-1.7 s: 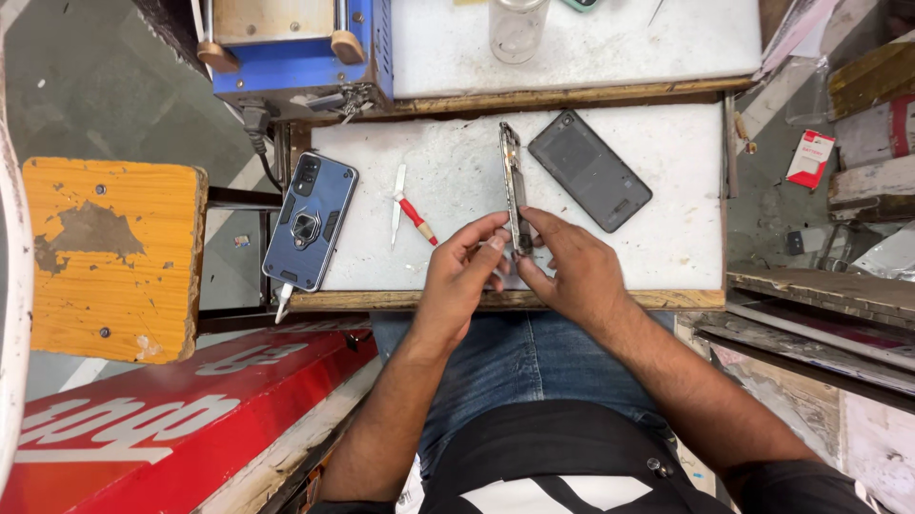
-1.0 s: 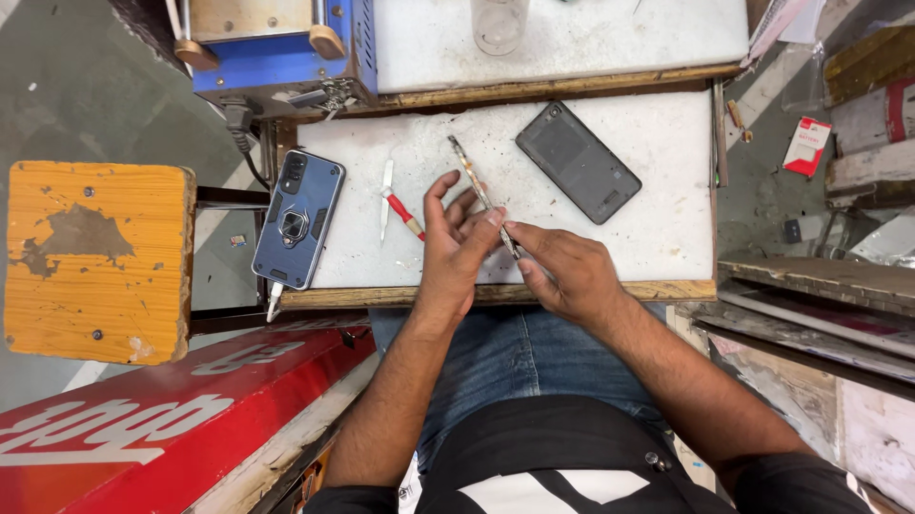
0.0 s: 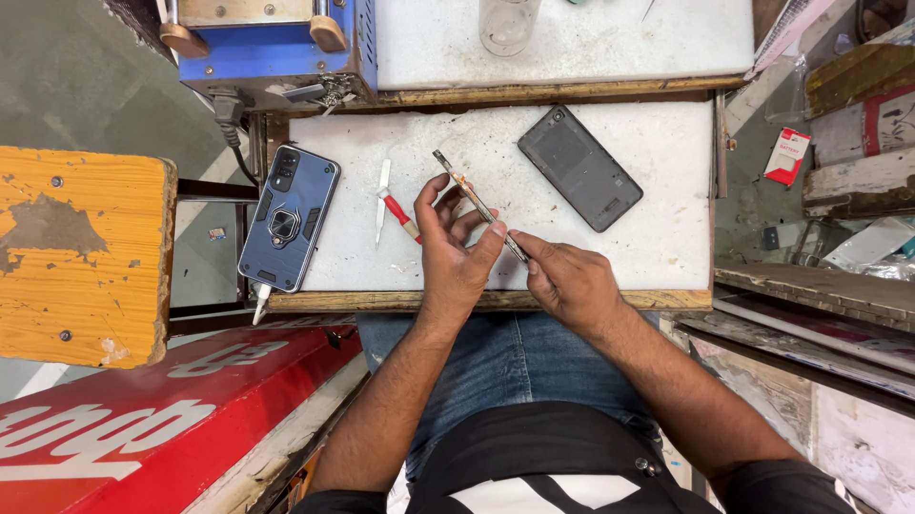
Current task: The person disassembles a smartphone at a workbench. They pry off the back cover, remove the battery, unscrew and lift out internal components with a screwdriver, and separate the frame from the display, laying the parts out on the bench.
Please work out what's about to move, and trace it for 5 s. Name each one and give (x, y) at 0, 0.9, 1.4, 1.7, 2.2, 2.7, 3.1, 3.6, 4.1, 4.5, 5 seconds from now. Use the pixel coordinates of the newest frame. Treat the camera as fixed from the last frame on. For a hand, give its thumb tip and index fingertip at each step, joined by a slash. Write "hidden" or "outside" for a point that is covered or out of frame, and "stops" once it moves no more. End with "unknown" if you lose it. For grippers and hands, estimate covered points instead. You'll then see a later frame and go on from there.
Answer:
phone mid-frame: (482, 207) (462, 213) (475, 216) (489, 212) (496, 206) (487, 204) (482, 207) (480, 206) (483, 190) (472, 204) (483, 215)
black phone battery: hidden (473, 216) (480, 225) (492, 219) (492, 219) (488, 216) (486, 217) (485, 216) (484, 211) (480, 217) (487, 224)
small black speaker module: hidden (534, 238) (589, 188) stops
small green circuit board: hidden (503, 259) (493, 269) (504, 264) (498, 264) (498, 264) (498, 264) (499, 266) (496, 265) (494, 265) (577, 209)
narrow phone motherboard: hidden hidden (476, 154) (487, 152) (495, 158) (491, 156) (488, 156) (487, 155) (487, 150) (482, 155) (479, 159)
left hand: (497, 226)/(447, 178) (474, 230)/(436, 181) (460, 229)/(458, 184) (485, 220)/(471, 176) (483, 278)/(482, 250) (480, 270)/(481, 261) (475, 269)/(479, 259) (473, 270)/(480, 263) (470, 267)/(480, 258) (467, 277)/(477, 270) (454, 263)/(452, 256)
right hand: (527, 258)/(517, 231) (548, 230)/(542, 217) (621, 172)/(625, 150) (561, 228)/(555, 214) (511, 268)/(507, 249) (501, 267)/(507, 250) (505, 259)/(506, 244) (497, 260)/(504, 241) (509, 259)/(501, 240) (502, 259)/(494, 241) (568, 227)/(570, 216)

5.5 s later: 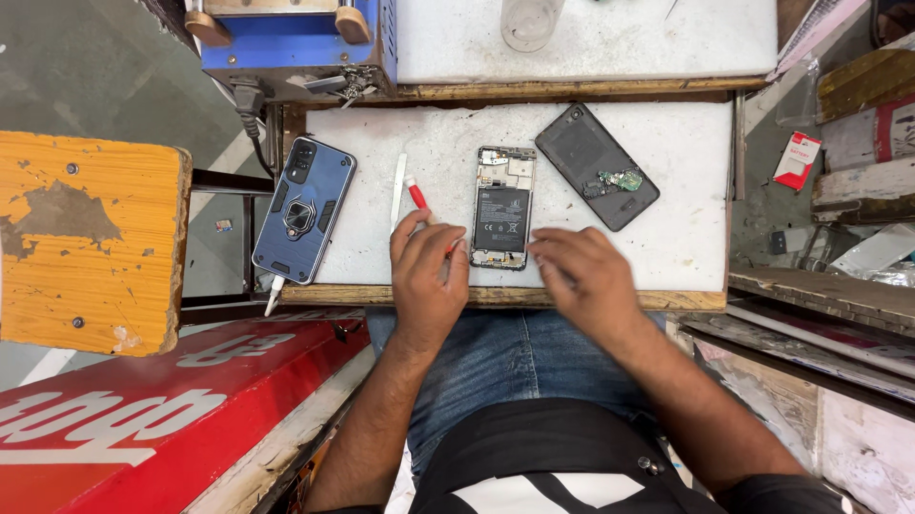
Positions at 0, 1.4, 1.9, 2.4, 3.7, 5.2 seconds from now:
phone mid-frame: (503, 208) (503, 208) (503, 208) (503, 208) (533, 191) (567, 183)
black phone battery: (502, 220) (502, 220) (502, 220) (502, 220) (504, 210) (550, 182)
narrow phone motherboard: (506, 156) (604, 141) stops
flat metal pry tool: (399, 188) (399, 188) (399, 188) (407, 177) (473, 240) (479, 202)
left hand: (463, 246)/(462, 233) (566, 146)/(566, 115) (420, 214)/(402, 194) (418, 207)/(416, 214) (476, 259)/(486, 256) (478, 204)/(484, 188)
right hand: (542, 257)/(535, 249) (531, 272)/(528, 257) (552, 251)/(545, 238) (576, 241)/(571, 197) (527, 232)/(528, 194) (583, 153)/(535, 120)

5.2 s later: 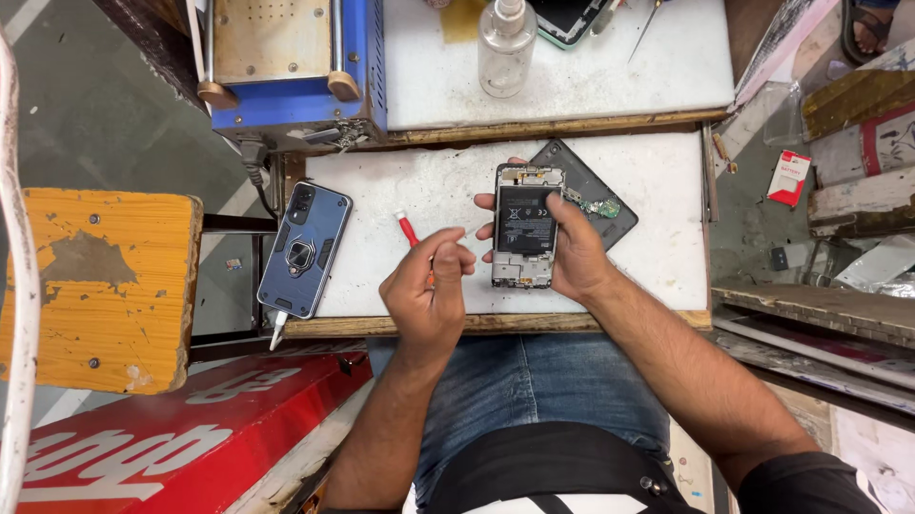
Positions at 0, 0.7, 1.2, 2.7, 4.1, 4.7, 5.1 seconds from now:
phone mid-frame: (526, 227) (533, 216) (531, 220) (534, 227) (523, 263) (516, 235) (518, 225)
black phone battery: (526, 220) (533, 211) (530, 216) (534, 221) (593, 172) (584, 169) (584, 169)
flat metal pry tool: (460, 241) (473, 231) (481, 225) (470, 218) hidden (380, 195) (387, 208)
left hand: (453, 246)/(460, 230) (496, 241)/(495, 224) (474, 234)/(478, 216) (452, 209)/(470, 202) (575, 160)/(569, 155) (406, 231)/(405, 201) (541, 270)/(530, 237)
right hand: (552, 193)/(509, 163) (582, 174)/(526, 149) (579, 175)/(524, 152) (576, 175)/(518, 159) (534, 198)/(496, 214) (536, 184)/(490, 171) (542, 180)/(499, 163)

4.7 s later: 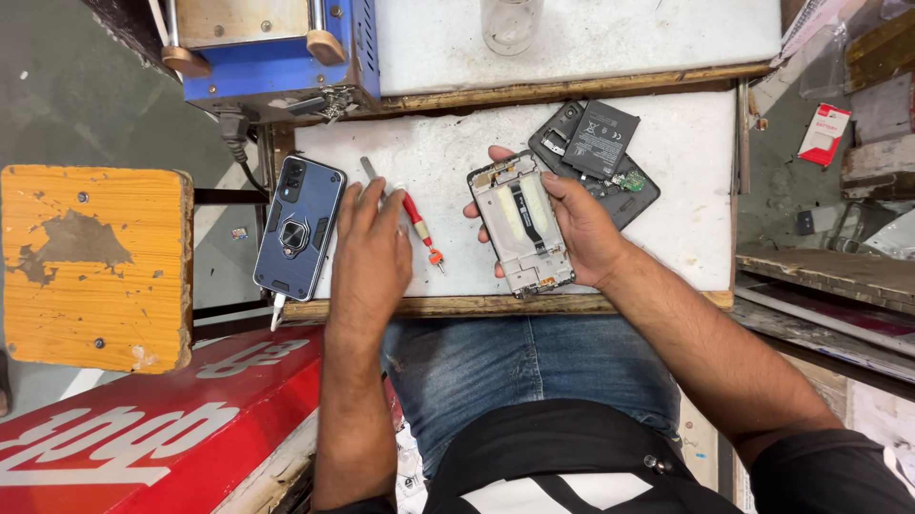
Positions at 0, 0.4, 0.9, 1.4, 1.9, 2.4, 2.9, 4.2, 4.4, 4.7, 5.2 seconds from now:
phone mid-frame: (520, 226) (522, 216) (519, 214) (520, 218) (474, 209) (472, 231) (511, 259) (516, 270) (515, 267) (516, 265) (510, 244)
silver-backed display panel with flex cable: hidden hidden (557, 192) (546, 205) (570, 184) (731, 44) (734, 8) (711, 29) stops
left hand: (398, 222)/(397, 190) (547, 268)/(535, 233) (552, 277)/(484, 204) (487, 286)/(413, 204) (441, 273)/(417, 211) (466, 286)/(457, 243) (471, 299)/(501, 245) (509, 302)/(505, 245) (509, 301)/(507, 247) (493, 288)/(471, 233) (446, 255)/(445, 223)
right hand: (543, 170)/(491, 153) (549, 166)/(501, 144) (552, 189)/(536, 128) (591, 148)/(541, 122) (624, 145)/(582, 105) (794, 7)/(720, 6) (723, 45)/outside (576, 243)/(568, 215) (572, 250)/(562, 224) (559, 259)/(559, 228) (568, 241)/(571, 209)

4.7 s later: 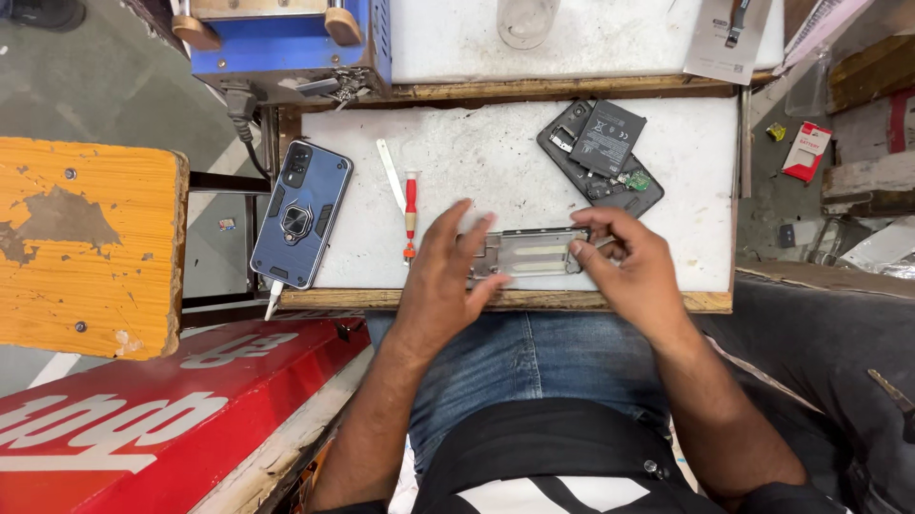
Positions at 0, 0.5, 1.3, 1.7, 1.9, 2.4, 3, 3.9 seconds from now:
phone mid-frame: (529, 253) (523, 232) (522, 237) (511, 229) (516, 235) (515, 235) (512, 212) (510, 206)
left hand: (505, 275)/(487, 218) (458, 240)/(458, 209) (450, 235)/(459, 219) (443, 237)/(451, 221) (448, 241)/(456, 226) (451, 239)/(460, 227) (448, 192)/(448, 161) (394, 193)/(387, 180)
right hand: (571, 248)/(573, 218) (582, 230)/(585, 199) (588, 231)/(569, 205) (568, 240)/(566, 202) (571, 240)/(568, 203) (571, 250)/(568, 240) (580, 245)/(571, 230) (536, 269)/(552, 222)

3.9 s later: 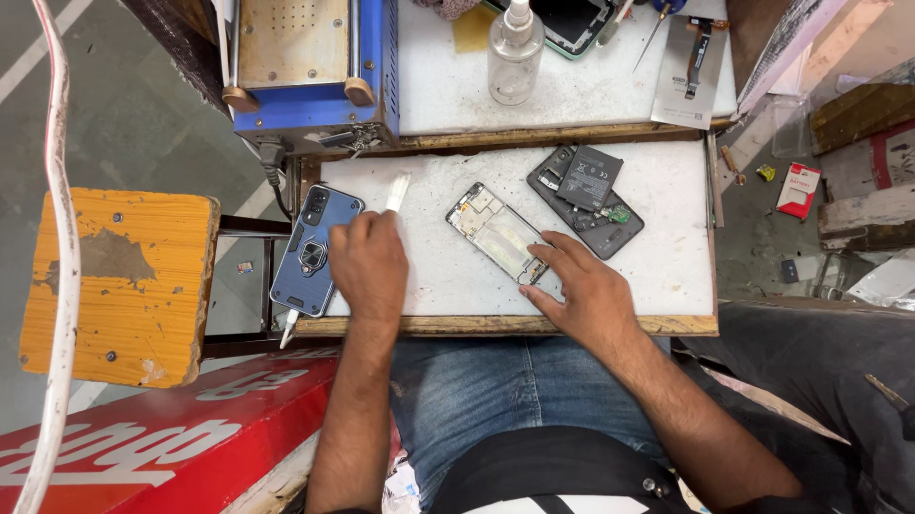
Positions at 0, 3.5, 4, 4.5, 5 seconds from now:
flat metal pry tool: (397, 196) (375, 201) stops
black glossy phone screen: hidden hidden hidden outside (563, 267)
right hand: (525, 291)/(537, 248) (561, 250)/(556, 242) (564, 255)/(558, 245) (570, 269)/(561, 258) (600, 260)/(565, 234)

